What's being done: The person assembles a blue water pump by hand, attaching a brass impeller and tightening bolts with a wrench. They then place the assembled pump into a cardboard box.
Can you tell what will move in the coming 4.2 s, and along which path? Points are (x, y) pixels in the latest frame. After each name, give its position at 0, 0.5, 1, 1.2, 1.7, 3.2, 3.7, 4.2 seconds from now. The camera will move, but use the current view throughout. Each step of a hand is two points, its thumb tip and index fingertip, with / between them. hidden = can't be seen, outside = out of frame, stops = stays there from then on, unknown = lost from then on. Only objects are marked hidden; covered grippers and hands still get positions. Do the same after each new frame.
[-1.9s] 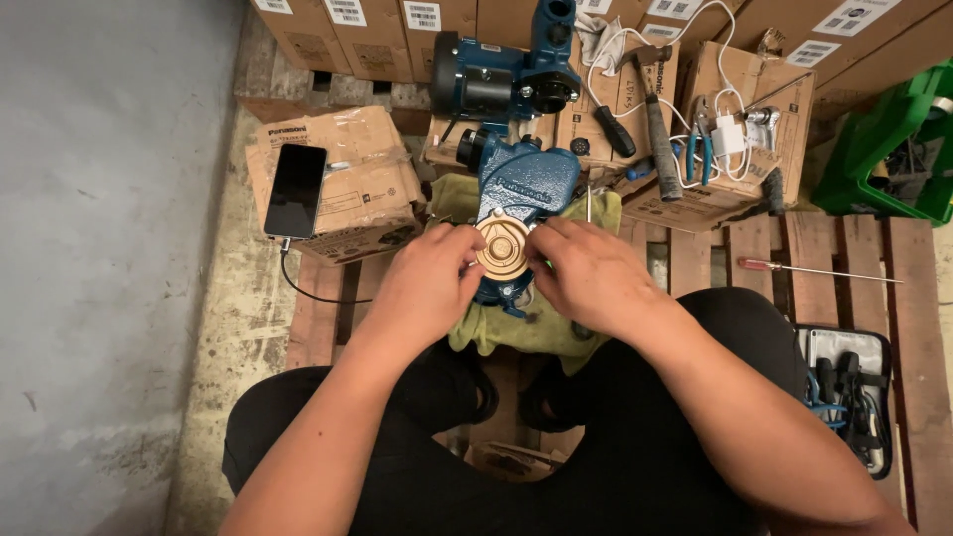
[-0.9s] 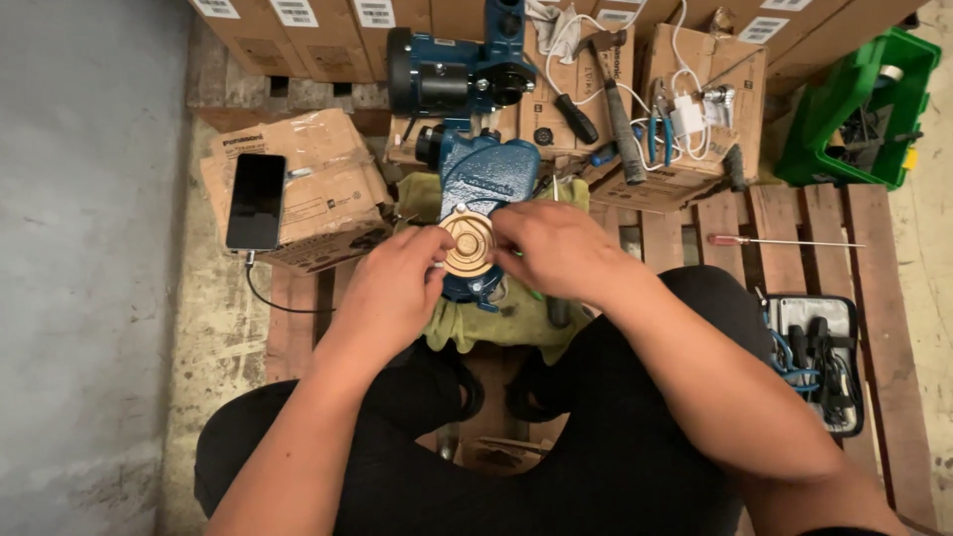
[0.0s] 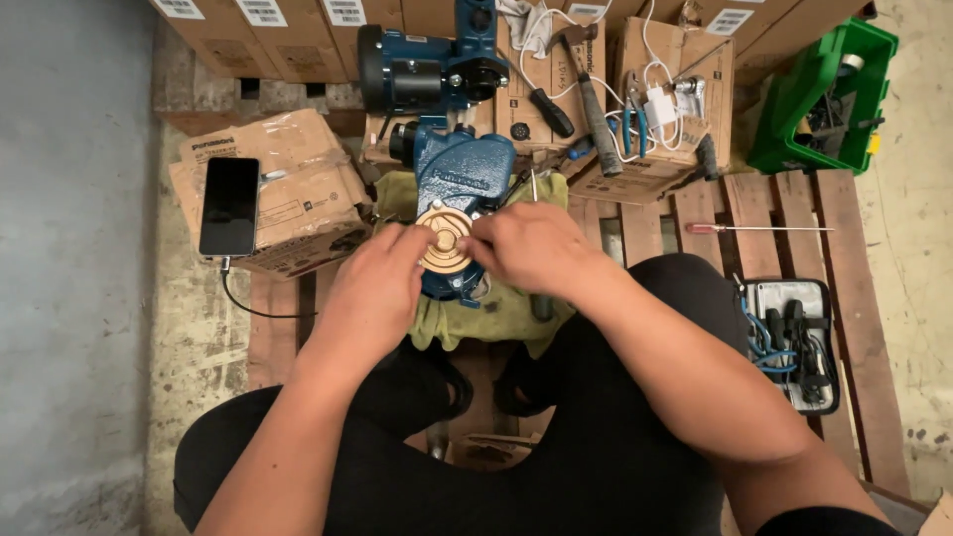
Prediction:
left hand: (419, 270)/(433, 246) (423, 272)/(432, 244) (430, 272)/(418, 245) (423, 270)/(421, 251) (423, 275)/(430, 255) (447, 200)/(444, 196) (440, 202)/(440, 198) (442, 204)/(432, 202)
right hand: (469, 246)/(492, 257) (469, 246)/(492, 257) (470, 249)/(495, 248) (472, 251)/(493, 256) (473, 251)/(492, 254) (512, 214)/(522, 215) (505, 213)/(507, 210) (503, 203)/(506, 201)

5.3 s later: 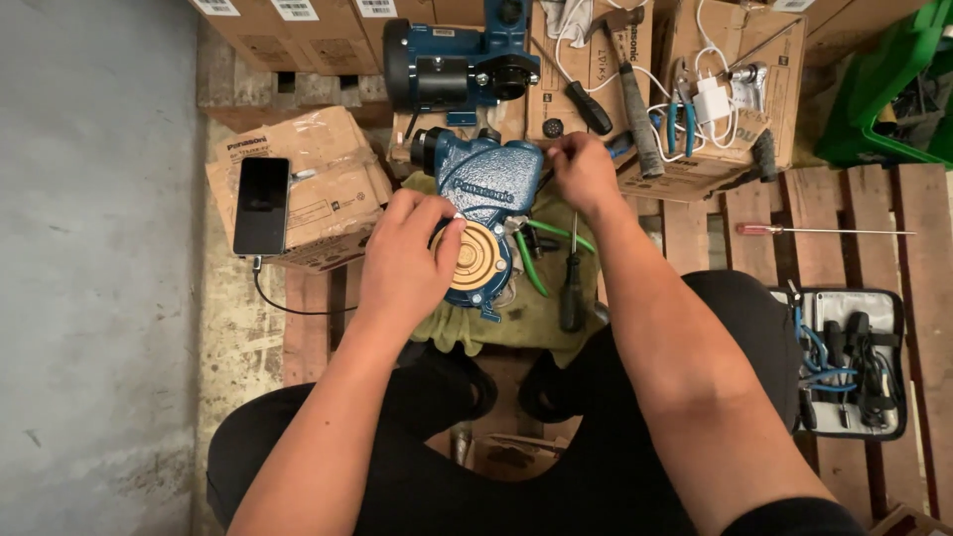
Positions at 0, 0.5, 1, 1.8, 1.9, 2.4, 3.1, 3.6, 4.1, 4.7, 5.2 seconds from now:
black Y-shaped socket wrench: hidden hidden hidden (563, 195) (571, 182) (565, 178) (581, 173) (625, 141) (505, 165) (460, 215) (429, 187)
left hand: (459, 222)/(450, 217) (458, 220)/(450, 217) (458, 219)/(450, 216) (458, 227)/(447, 218) (453, 223)/(448, 217) (453, 220)/(447, 216) (456, 220)/(448, 215) (460, 227)/(450, 215) (415, 216)/(437, 198) (465, 252)/(475, 238) (427, 212)/(424, 180)
right hand: (551, 153)/(552, 151) (547, 161)/(553, 164) (543, 191)/(557, 195) (572, 175)/(591, 188) (579, 168)/(599, 182) (556, 174)/(573, 189) (595, 167)/(590, 196) (659, 133)/(631, 161) (567, 138)/(570, 170) (530, 201)/(518, 190) (465, 130)/(462, 80)

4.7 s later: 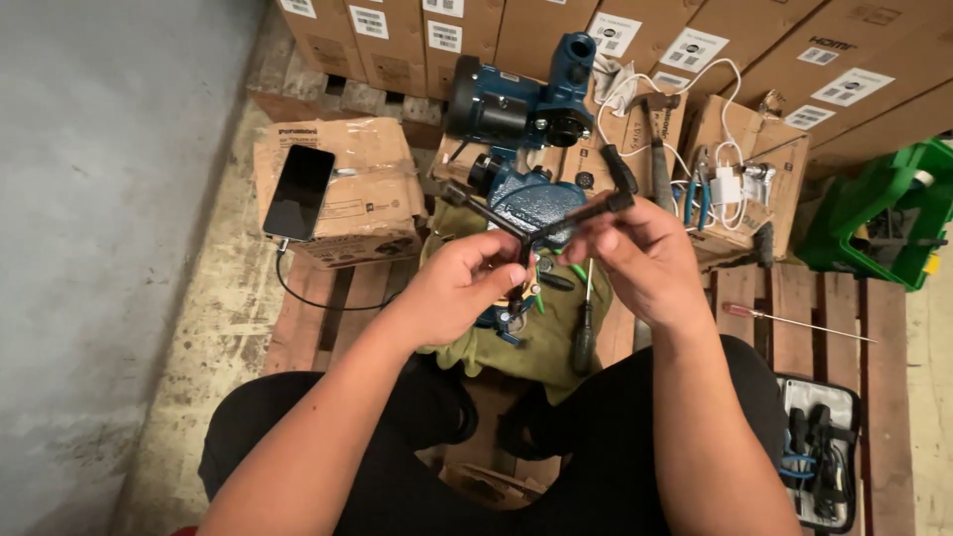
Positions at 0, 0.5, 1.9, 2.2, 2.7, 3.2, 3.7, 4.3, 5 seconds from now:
black Y-shaped socket wrench: (527, 238) (505, 208) (531, 221) (518, 195) (526, 224) (517, 205) (520, 209) (526, 219) (540, 206)
left hand: (523, 272)/(532, 261) (494, 229)/(497, 201) (506, 240)/(524, 216) (515, 240)/(521, 215) (513, 244)/(521, 223) (521, 251)/(514, 219) (513, 248)/(516, 216) (508, 245)/(516, 218) (516, 250)/(525, 216)
right hand: (599, 237)/(585, 227) (555, 165)/(562, 124) (500, 245)/(532, 227) (496, 188)/(543, 201) (467, 175)/(556, 220) (494, 220)/(563, 252) (541, 242)/(483, 196) (545, 261)/(493, 193) (511, 230)/(591, 256)

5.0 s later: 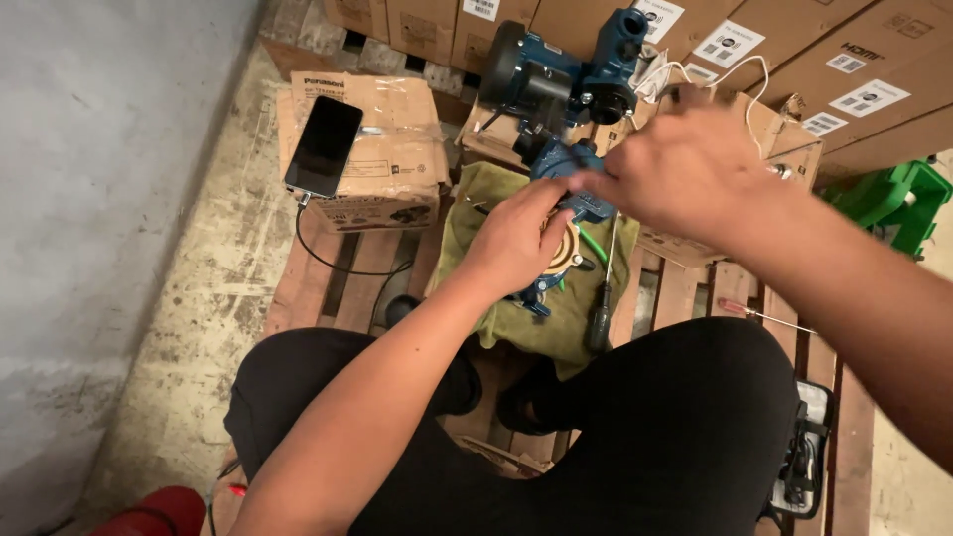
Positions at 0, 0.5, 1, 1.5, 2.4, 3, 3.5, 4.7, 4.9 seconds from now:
black Y-shaped socket wrench: (603, 167) (595, 172) (595, 164) (583, 168) (610, 190) (591, 173) (585, 162) (634, 250) (638, 243)
left hand: (570, 211)/(578, 179) (556, 204)/(573, 179) (576, 216)/(579, 181) (569, 203)/(571, 182) (593, 288)/(556, 170) (574, 284)/(549, 180) (585, 275)/(540, 183) stops
right hand: (577, 187)/(656, 218) (608, 195)/(574, 147) (594, 174)/(635, 197) (600, 195)/(604, 159) (597, 206)/(613, 206) (553, 189)/(613, 194) (578, 129)/(592, 177) (632, 262)/(635, 258) (612, 268)/(630, 269)

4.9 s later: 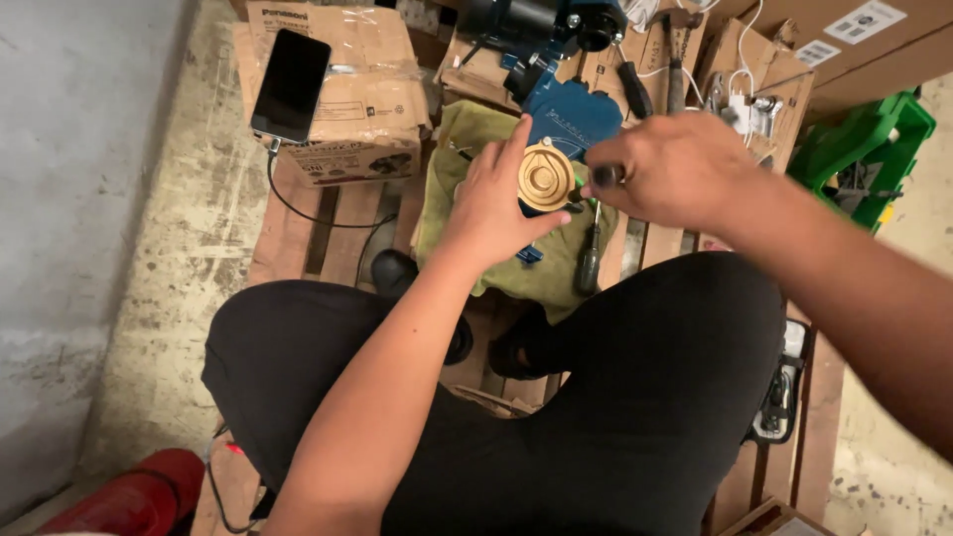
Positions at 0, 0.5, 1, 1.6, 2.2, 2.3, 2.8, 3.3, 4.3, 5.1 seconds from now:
blue water pump with brass cover: (554, 155) (546, 157) (535, 154) (543, 154) (559, 161) (563, 161) (553, 160) (536, 165) stops
black Y-shaped socket wrench: (625, 173) (624, 160) (623, 159) (617, 189) (634, 207) (636, 209) (672, 196) (580, 166) (567, 128) (579, 140)
left hand: (568, 218)/(524, 117) (590, 206)/(585, 184) (582, 202)/(581, 187) (574, 216)/(564, 176) (562, 229)/(526, 157) (563, 231)/(528, 158) (557, 222)/(519, 146) (556, 222)/(521, 135) (537, 177)/(532, 159) (533, 177)/(536, 158)
right hand: (598, 201)/(616, 201) (603, 170)/(622, 158) (690, 130)/(623, 80) (572, 175)/(613, 176) (582, 193)/(620, 203) (590, 190)/(623, 204) (630, 207)/(606, 197) (541, 182)/(563, 182) (551, 127)/(584, 161) (591, 161)/(558, 102)

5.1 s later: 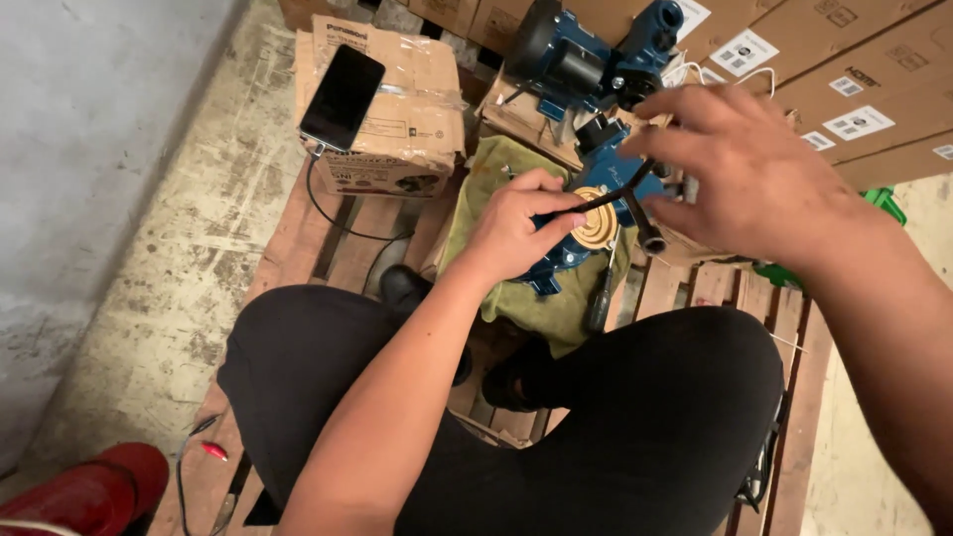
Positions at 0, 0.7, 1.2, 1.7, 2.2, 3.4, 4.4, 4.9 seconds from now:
blue water pump with brass cover: (588, 208) (588, 208) (574, 214) (569, 211) (573, 221) (609, 213) (544, 193) (603, 240)
black Y-shaped socket wrench: (627, 191) (624, 205) (606, 182) (599, 163) (603, 144) (585, 200) (460, 153) (523, 214)
left hand: (580, 217)/(583, 200) (575, 222)/(581, 205) (582, 260)/(570, 183) (591, 254)/(563, 181) (592, 251)/(564, 182) (561, 208)/(585, 192) (470, 128)/(478, 150) (542, 203)/(523, 205)
right hand: (648, 212)/(625, 155) (602, 244)/(597, 198) (573, 185)/(603, 194) (563, 141)/(601, 193) (592, 116)/(610, 164) (665, 91)/(640, 115) (533, 246)/(545, 182) (568, 319)/(578, 248)

